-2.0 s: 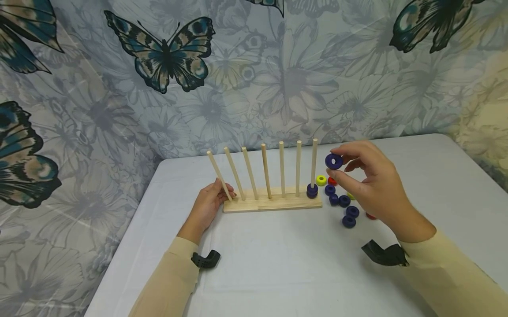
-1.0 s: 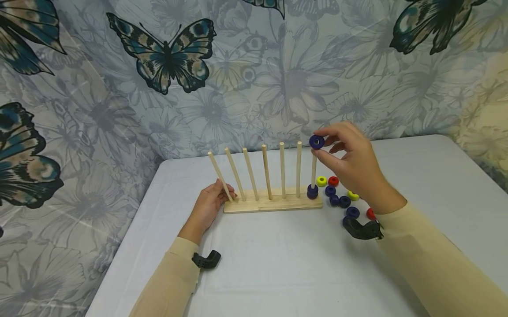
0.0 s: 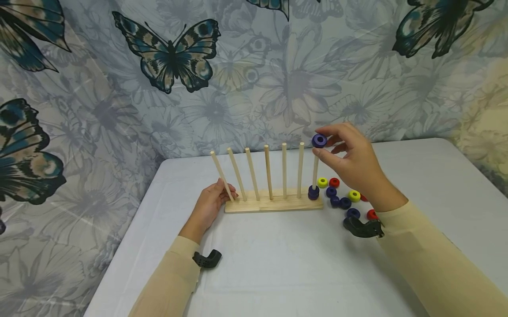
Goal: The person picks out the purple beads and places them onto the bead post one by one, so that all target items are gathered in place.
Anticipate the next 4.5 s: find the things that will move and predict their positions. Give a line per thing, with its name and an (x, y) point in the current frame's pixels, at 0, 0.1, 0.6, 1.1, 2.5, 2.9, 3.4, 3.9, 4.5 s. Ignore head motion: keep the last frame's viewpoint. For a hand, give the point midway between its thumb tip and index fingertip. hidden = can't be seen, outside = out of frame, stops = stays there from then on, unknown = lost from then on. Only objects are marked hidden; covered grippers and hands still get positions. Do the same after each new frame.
purple ring bead: (319, 141) (319, 141) (315, 185) stops
right hand: (323, 142) (323, 141) (329, 141) (338, 146) (365, 160) (363, 167) (346, 185) (342, 199) (341, 197)

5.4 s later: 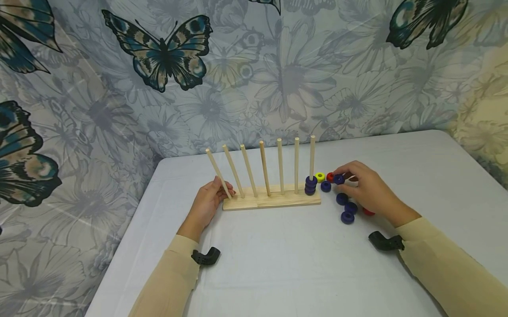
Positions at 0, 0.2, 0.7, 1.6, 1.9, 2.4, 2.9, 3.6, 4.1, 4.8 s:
purple ring bead: (339, 179) (341, 176) (340, 175) (340, 170) (339, 170) (338, 169) (337, 169) (335, 168) (326, 159) (316, 140)
right hand: (343, 180) (345, 178) (345, 177) (343, 173) (344, 172) (343, 171) (343, 173) (340, 172) (333, 163) (322, 142)

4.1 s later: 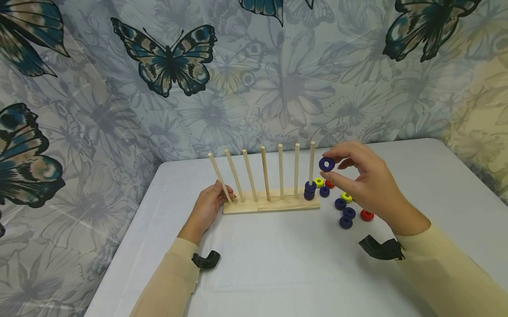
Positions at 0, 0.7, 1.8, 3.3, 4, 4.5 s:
purple ring bead: (326, 164) (317, 145) (314, 142) (311, 181) stops
right hand: (333, 168) (322, 148) (319, 144) (338, 141) (358, 146) (352, 156)

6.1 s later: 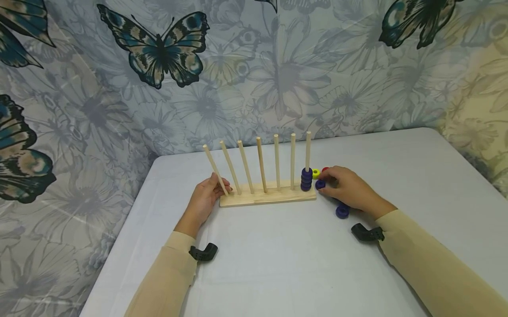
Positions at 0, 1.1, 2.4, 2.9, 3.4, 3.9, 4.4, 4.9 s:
purple ring bead: (320, 184) (322, 179) (324, 171) (322, 169) (320, 167) (318, 166) stops
right hand: (326, 186) (328, 180) (330, 173) (328, 171) (325, 170) (324, 168) stops

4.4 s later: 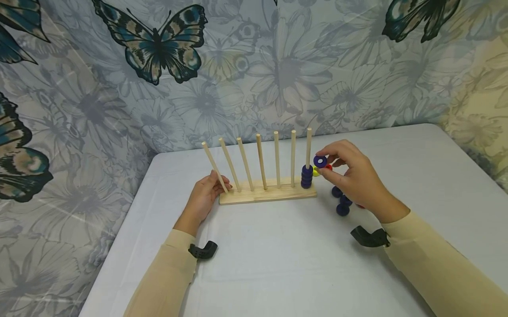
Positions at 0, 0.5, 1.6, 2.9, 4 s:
purple ring bead: (320, 161) (319, 161) (318, 151) (310, 131) (310, 130)
right hand: (326, 164) (325, 163) (324, 154) (317, 133) (316, 132)

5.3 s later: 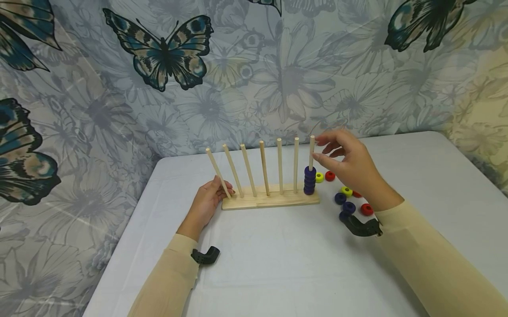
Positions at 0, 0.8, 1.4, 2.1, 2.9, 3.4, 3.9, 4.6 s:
purple ring bead: (341, 198) (341, 198) (341, 198) (341, 198) (341, 198) (337, 191) stops
right hand: (324, 149) (337, 158) (353, 158) (354, 163) (342, 190) stops

